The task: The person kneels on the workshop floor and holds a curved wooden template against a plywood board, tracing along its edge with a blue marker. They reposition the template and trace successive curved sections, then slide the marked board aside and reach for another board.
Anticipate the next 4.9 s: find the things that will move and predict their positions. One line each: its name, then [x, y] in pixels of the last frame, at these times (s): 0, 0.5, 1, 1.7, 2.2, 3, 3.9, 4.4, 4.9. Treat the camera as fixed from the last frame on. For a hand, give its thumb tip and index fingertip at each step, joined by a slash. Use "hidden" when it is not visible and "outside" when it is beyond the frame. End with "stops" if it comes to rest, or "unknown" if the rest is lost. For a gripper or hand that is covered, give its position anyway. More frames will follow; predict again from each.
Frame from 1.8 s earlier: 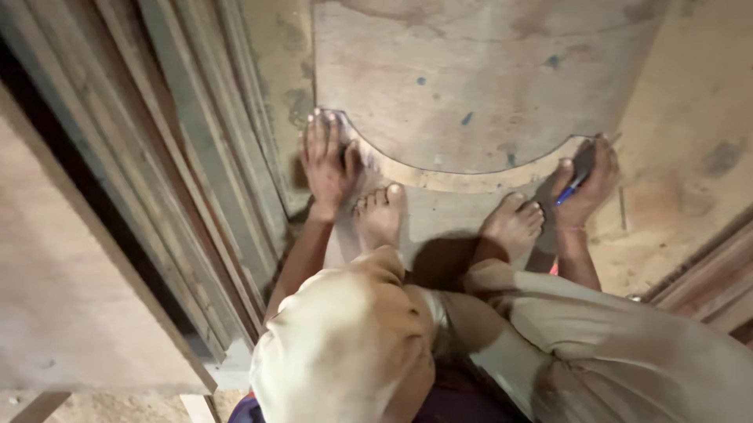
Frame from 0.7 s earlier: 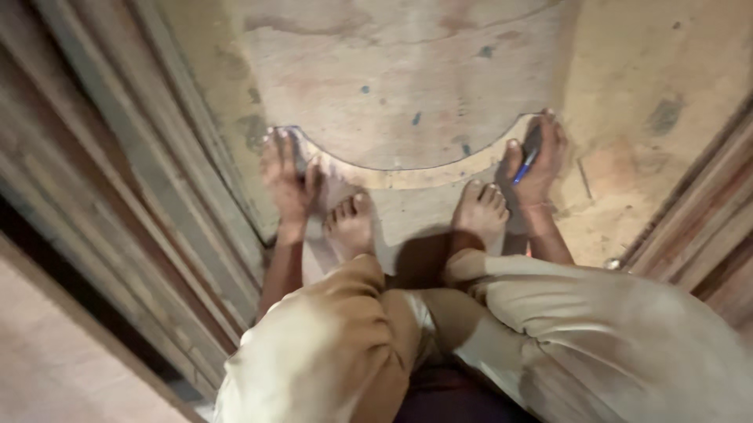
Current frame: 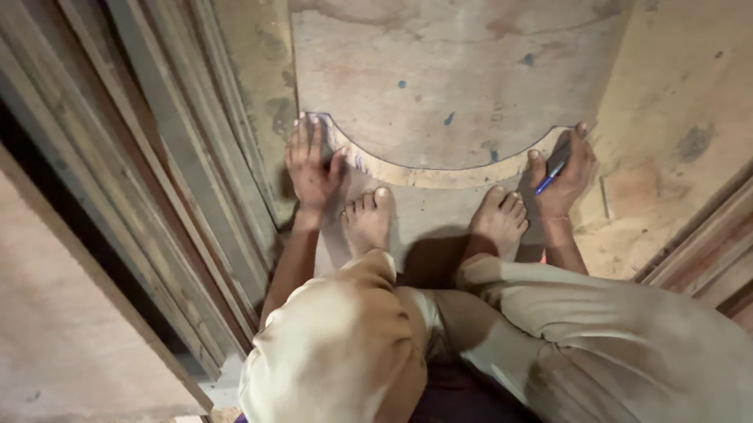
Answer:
blue marker pen: [553, 175] [552, 175] [550, 173] [552, 175] [552, 173] [552, 173] [339, 89] [335, 95] [355, 117]
left hand: [344, 150]/[317, 120] [343, 153]/[315, 121] [341, 151]/[313, 123] [342, 152]/[314, 122] [344, 150]/[318, 122] [441, 223]/[448, 179] [441, 213]/[454, 182] [439, 203]/[449, 178] [440, 207]/[450, 179]
right hand: [533, 153]/[573, 131] [533, 154]/[575, 131] [532, 153]/[571, 131] [533, 153]/[575, 131] [530, 153]/[572, 130] [531, 153]/[573, 131] [312, 104]/[308, 100] [322, 106]/[317, 102] [331, 120]/[327, 115]

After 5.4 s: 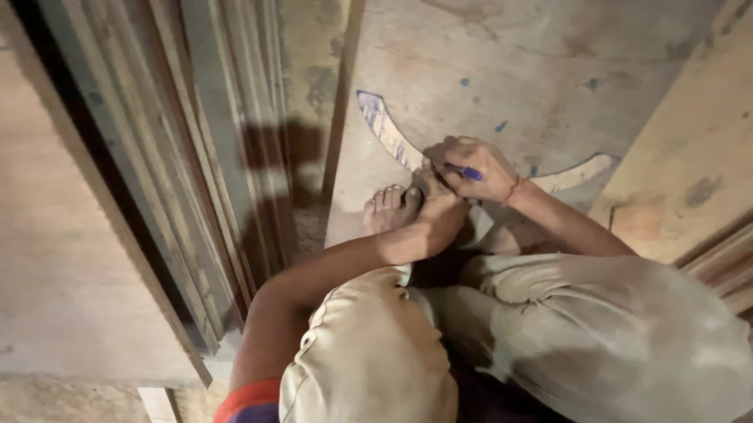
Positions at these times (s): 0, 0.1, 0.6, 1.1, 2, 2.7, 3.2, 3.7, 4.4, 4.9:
blue marker pen: [459, 169] [472, 176] [588, 184] [609, 168] [651, 169] [638, 202] [544, 235] [448, 232] [365, 158] [356, 155]
left hand: [459, 209]/[462, 191] [456, 210]/[459, 189] [446, 209]/[478, 187] [456, 224]/[479, 190] [439, 210]/[467, 189] [448, 167]/[474, 185] [456, 169]/[475, 183] [473, 178]/[477, 178] [482, 174]/[481, 172] [488, 174]/[487, 172]
right hand: [442, 172]/[454, 170] [454, 179]/[460, 177] [576, 193]/[573, 180] [598, 170]/[597, 164] [626, 168]/[625, 161] [620, 179]/[624, 177] [534, 219]/[539, 214] [449, 213]/[450, 196] [361, 147]/[354, 120] [352, 146]/[351, 115]

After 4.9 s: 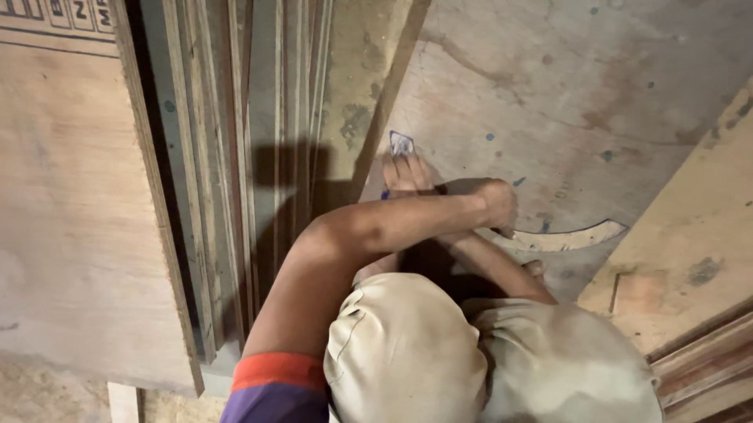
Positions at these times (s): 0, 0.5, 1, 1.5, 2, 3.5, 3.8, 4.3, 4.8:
curved wooden template: [485, 230] [478, 227] [477, 228] [474, 226] [470, 243] [470, 254] [467, 253] [459, 252] [467, 253]
blue marker pen: [386, 192] [487, 268] [493, 347] [555, 326] [511, 292] [574, 291] stops
left hand: [507, 227]/[506, 225] [502, 230]/[501, 227] [485, 228]/[494, 228] [469, 276]/[469, 271] [476, 363]/[480, 337] [387, 197]/[377, 167] [390, 202]/[376, 168] stops
right hand: [383, 183]/[387, 155] [473, 263]/[480, 248] [481, 325]/[480, 317] [554, 300]/[561, 292] [509, 286]/[500, 271] [563, 271]/[601, 265] stops

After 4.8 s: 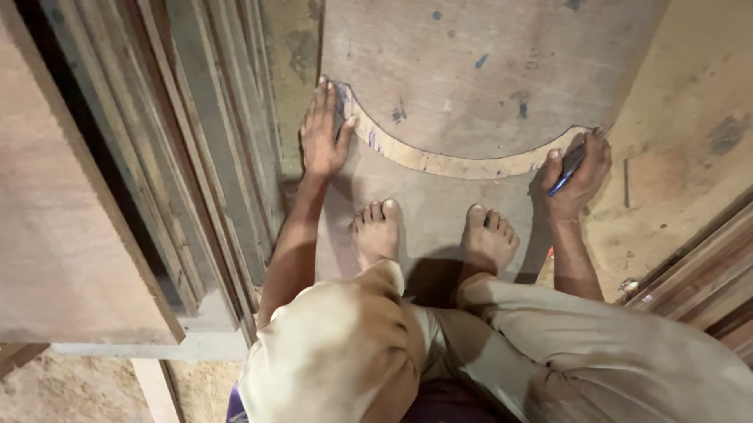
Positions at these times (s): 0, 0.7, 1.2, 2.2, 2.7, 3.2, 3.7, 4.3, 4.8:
curved wooden template: [449, 166] [441, 167] [440, 167] [458, 171] [464, 180] [458, 180] [452, 171] [438, 168] [437, 168]
blue marker pen: [567, 175] [566, 177] [575, 174] [434, 100] [361, 60] [379, 89] [434, 148] [592, 128] [601, 117]
left hand: [354, 119]/[328, 84] [351, 122]/[328, 88] [406, 182]/[403, 157] [437, 193]/[464, 169] [461, 201]/[460, 166] [443, 213]/[461, 169] [438, 200]/[446, 192] [438, 214]/[459, 171] [438, 214]/[459, 171]
right hand: [555, 153]/[590, 133] [551, 154]/[585, 136] [549, 155]/[602, 136] [407, 101]/[401, 91] [337, 70]/[332, 68] [357, 89]/[350, 83] [422, 152]/[421, 148] [575, 138]/[571, 133] [588, 125]/[584, 119]

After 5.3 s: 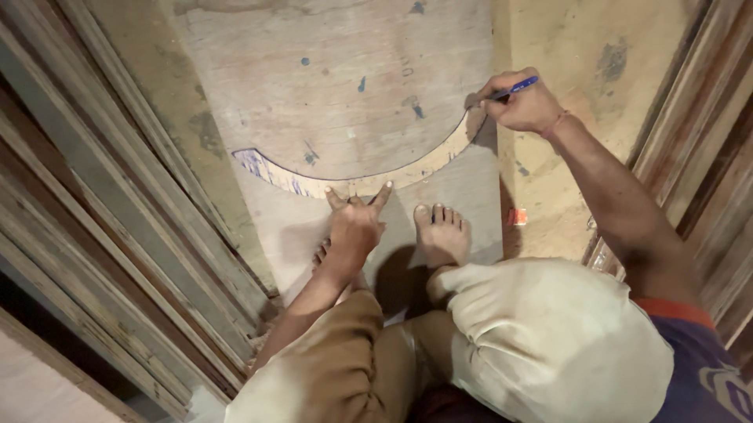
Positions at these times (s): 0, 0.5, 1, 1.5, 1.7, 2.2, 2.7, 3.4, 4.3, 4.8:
blue marker pen: [512, 89] [536, 121] [502, 161] [392, 232] [359, 239] [266, 205] [272, 213] [511, 155] [372, 195] [403, 229]
left hand: [385, 226]/[389, 182] [353, 196]/[385, 182] [364, 169]/[393, 176] [398, 178]/[389, 165] [401, 176]/[385, 167] [404, 174]/[390, 167] [402, 172]/[397, 169] [388, 175]/[393, 168] [384, 271]/[385, 261] [289, 189]/[266, 166]
right hand: [486, 103]/[483, 97] [507, 113]/[508, 105] [484, 144]/[484, 139] [388, 224]/[379, 208] [353, 226]/[334, 210] [258, 188]/[239, 169] [265, 193]/[248, 176] [478, 156]/[475, 150] [347, 195]/[343, 186] [375, 243]/[363, 226]

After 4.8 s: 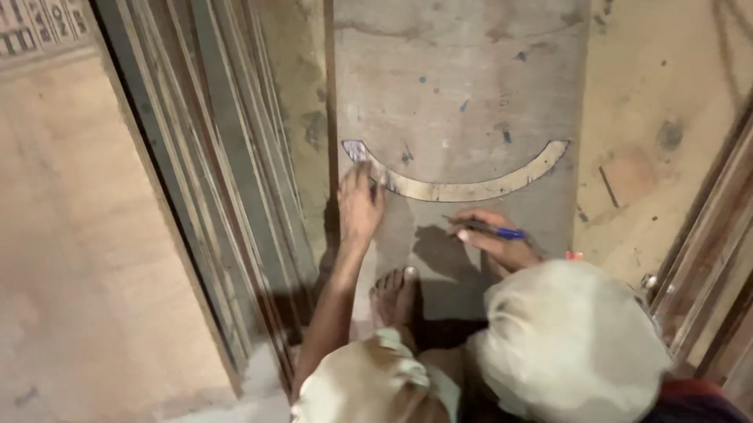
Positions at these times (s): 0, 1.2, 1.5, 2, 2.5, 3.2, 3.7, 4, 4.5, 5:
curved wooden template: [454, 192] [458, 198] [459, 225] stops
blue marker pen: [492, 229] [565, 187] [563, 215] stops
left hand: [384, 185]/[370, 161] [367, 170]/[347, 150] [366, 196]/[345, 177] [370, 201]/[348, 181] [371, 199]/[348, 176] [369, 200]/[347, 179] [371, 199]/[347, 178] [371, 198]/[348, 176] [416, 234]/[407, 214] [475, 265]/[474, 227]
right hand: [463, 238]/[452, 222] [553, 172]/[572, 152] [549, 202]/[568, 181] [548, 201]/[570, 180] [548, 204]/[570, 181] [544, 204]/[570, 182] [543, 204]/[571, 181] [540, 202]/[570, 177] [539, 203]/[568, 181] [541, 205]/[570, 184]

